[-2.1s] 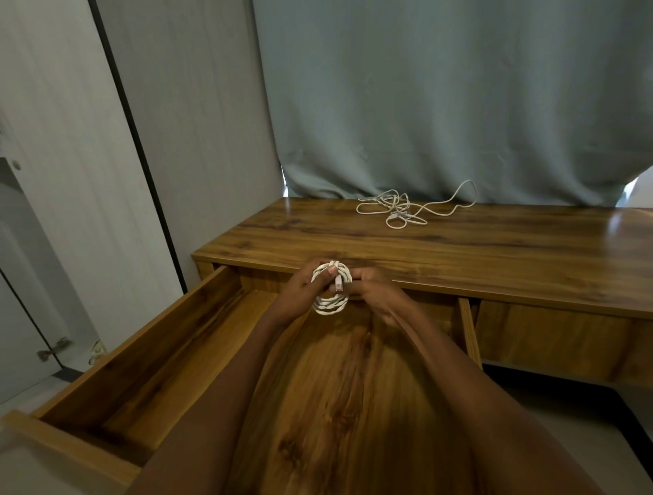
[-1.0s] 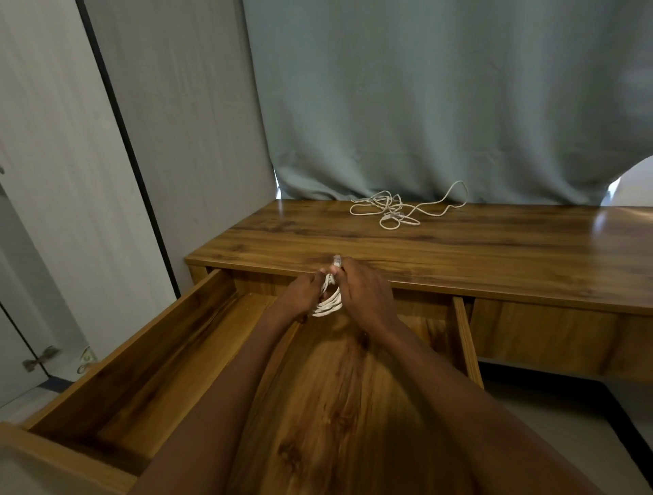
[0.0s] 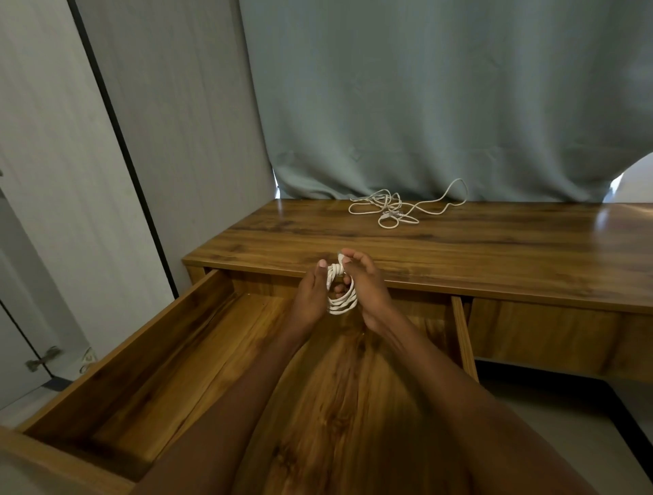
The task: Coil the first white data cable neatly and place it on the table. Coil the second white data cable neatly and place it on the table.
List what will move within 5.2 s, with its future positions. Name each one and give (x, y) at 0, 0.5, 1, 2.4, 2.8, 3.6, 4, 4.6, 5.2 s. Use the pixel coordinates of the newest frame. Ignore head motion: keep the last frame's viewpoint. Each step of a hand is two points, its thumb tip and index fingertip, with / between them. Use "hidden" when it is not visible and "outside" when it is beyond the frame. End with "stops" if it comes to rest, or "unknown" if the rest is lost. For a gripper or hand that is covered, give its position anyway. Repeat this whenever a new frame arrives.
white data cable: (341, 289) (347, 288) (350, 290) (339, 288) (340, 293) (316, 269) (252, 267) (218, 242) (209, 242)
left hand: (325, 260)/(342, 279) (341, 267)/(358, 275) (343, 265)/(351, 268) (343, 301)/(338, 269) (342, 295)/(345, 276) (308, 267)/(306, 257) (242, 262)/(242, 253) (194, 247)/(191, 240) (195, 251)/(194, 242)
right hand: (344, 260)/(339, 255) (343, 254)/(345, 249) (346, 261)/(338, 256) (345, 273)/(338, 273) (346, 272)/(339, 260) (322, 263)/(326, 252) (266, 260)/(263, 261) (232, 238)/(233, 232) (217, 240)/(224, 232)

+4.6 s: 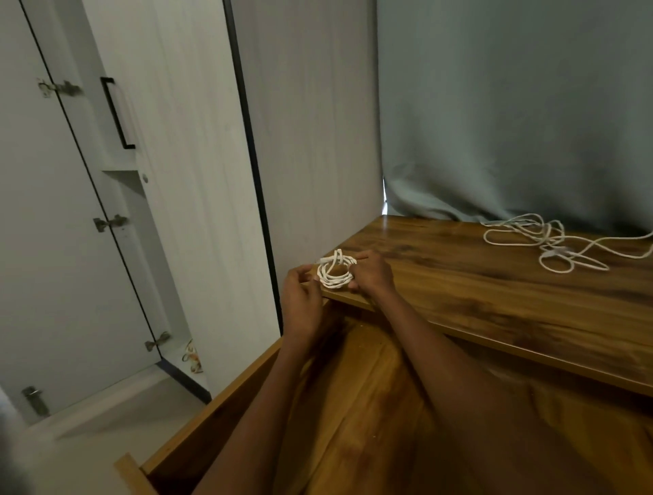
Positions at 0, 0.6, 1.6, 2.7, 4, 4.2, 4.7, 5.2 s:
white data cable: (587, 245) (587, 245) (587, 245) (587, 245) (570, 269) (566, 266) (552, 269) (541, 275)
thin white cable: (546, 235) (546, 235) (546, 235) (560, 251) (544, 256) (548, 252) stops
left hand: (313, 277)/(309, 267) (310, 278)/(310, 268) (484, 297)/(476, 291) (513, 288)/(518, 278) (525, 305)/(521, 278) (534, 290)/(517, 267) (532, 263)/(531, 273) (506, 245)/(511, 252)
right hand: (350, 266)/(351, 259) (331, 265)/(337, 255) (549, 295)/(543, 298) (565, 319)/(545, 309) (570, 279)/(572, 282) (566, 276)/(570, 277) (560, 276)/(551, 263) (558, 282)/(555, 283)

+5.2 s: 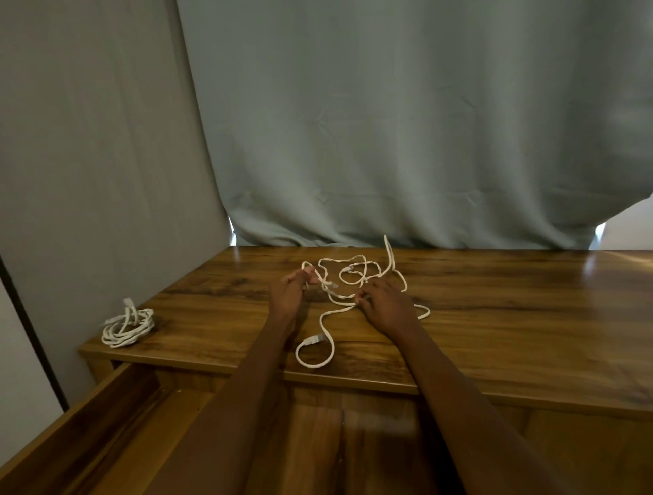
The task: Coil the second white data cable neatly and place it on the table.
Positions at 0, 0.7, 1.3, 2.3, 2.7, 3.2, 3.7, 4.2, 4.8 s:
white data cable: (359, 290) (374, 291) (376, 288) (393, 273) (382, 270) (410, 236) (420, 270) (449, 271) (404, 329)
thin white cable: (350, 272) (350, 272) (359, 268) (366, 276) stops
left hand: (312, 271)/(318, 277) (331, 306)/(329, 289) (309, 318)/(313, 308) (291, 306)/(301, 300) (284, 274)/(291, 267) (351, 268)/(353, 260) (396, 299)/(401, 296) (371, 306)/(385, 308) (346, 348)/(350, 358)
right hand: (358, 298)/(358, 298) (363, 302)/(356, 294) (368, 297)/(358, 282) (394, 272)/(398, 273) (382, 275)/(386, 274) (432, 262)/(434, 264) (412, 306)/(408, 297) (439, 290)/(436, 305) (371, 366)/(377, 379)

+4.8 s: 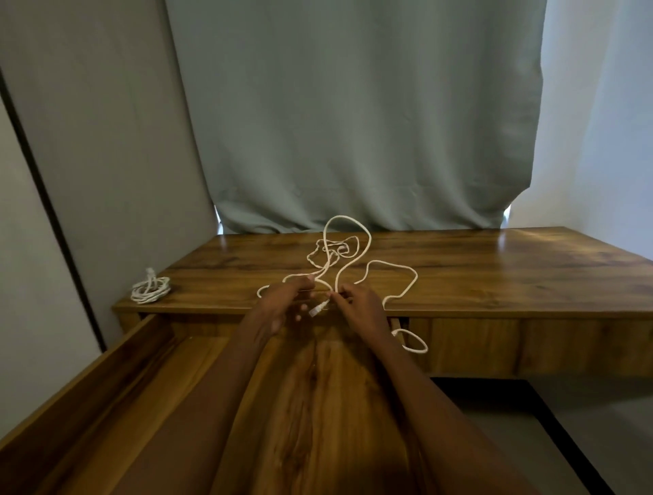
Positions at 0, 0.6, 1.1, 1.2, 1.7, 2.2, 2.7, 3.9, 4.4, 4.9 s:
white data cable: (349, 265) (307, 272) (307, 281) (308, 286) (291, 304) (301, 326) (313, 316) (298, 331) (289, 289) (261, 331)
thin white cable: (334, 251) (334, 251) (334, 251) (334, 251) (334, 251) (338, 248) (354, 242) (349, 244) stops
left hand: (314, 279)/(317, 287) (233, 286)/(243, 294) (206, 293)/(226, 299) (192, 300)/(212, 302) (160, 311)/(179, 307) (195, 303)/(215, 305) (219, 300)/(236, 302) (224, 281)/(228, 319) (258, 303)/(259, 315) (182, 291)/(192, 299)
right hand: (331, 292)/(335, 302) (304, 297)/(296, 296) (290, 298)/(295, 309) (298, 304)/(292, 292) (293, 298)/(272, 289) (273, 280)/(276, 272) (282, 264)/(288, 253) (267, 302)/(263, 311) (292, 288)/(297, 289) (248, 336)/(246, 341)

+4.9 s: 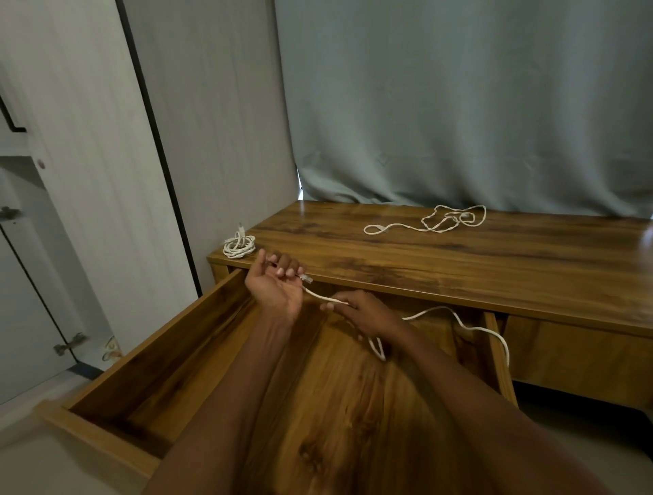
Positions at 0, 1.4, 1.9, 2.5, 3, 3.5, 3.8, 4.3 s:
white data cable: (339, 302) (339, 273) (300, 302) (330, 306) (320, 274) (282, 301) (307, 310) (316, 296)
left hand: (268, 251)/(277, 260) (327, 266)/(320, 286) (249, 256)/(263, 259) (340, 288)/(328, 335) (308, 259)/(299, 276) (258, 257)/(270, 261) (298, 278)/(304, 308) (322, 271)/(302, 295)
right hand: (325, 305)/(322, 309) (347, 278)/(339, 287) (318, 346)/(308, 340) (345, 292)/(344, 288) (336, 308)/(347, 310) (306, 336)/(302, 326) (324, 308)/(321, 303) (336, 302)/(353, 300)

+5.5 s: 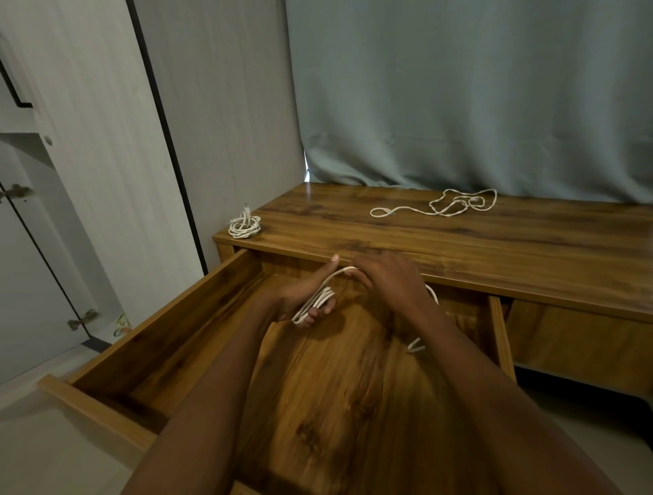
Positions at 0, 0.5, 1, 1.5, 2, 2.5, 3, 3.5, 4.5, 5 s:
white data cable: (317, 300) (297, 251) (282, 264) (327, 289) (331, 297) (323, 286) (334, 289) (348, 270) (344, 272) (326, 255)
left hand: (339, 260)/(325, 313) (288, 216)/(286, 247) (265, 222)/(287, 243) (330, 252)/(340, 306) (352, 294)/(329, 298) (333, 273)/(313, 284) (342, 256)/(325, 282) (338, 256)/(345, 250) (334, 257)/(345, 261) (321, 249)/(336, 252)
right hand: (351, 270)/(355, 271) (354, 276)/(349, 268) (323, 310)/(315, 301) (337, 271)/(333, 281) (353, 268)/(360, 280) (332, 264)/(326, 271) (340, 266)/(343, 274) (359, 251)/(355, 265) (380, 249)/(373, 249) (378, 265)/(368, 260)

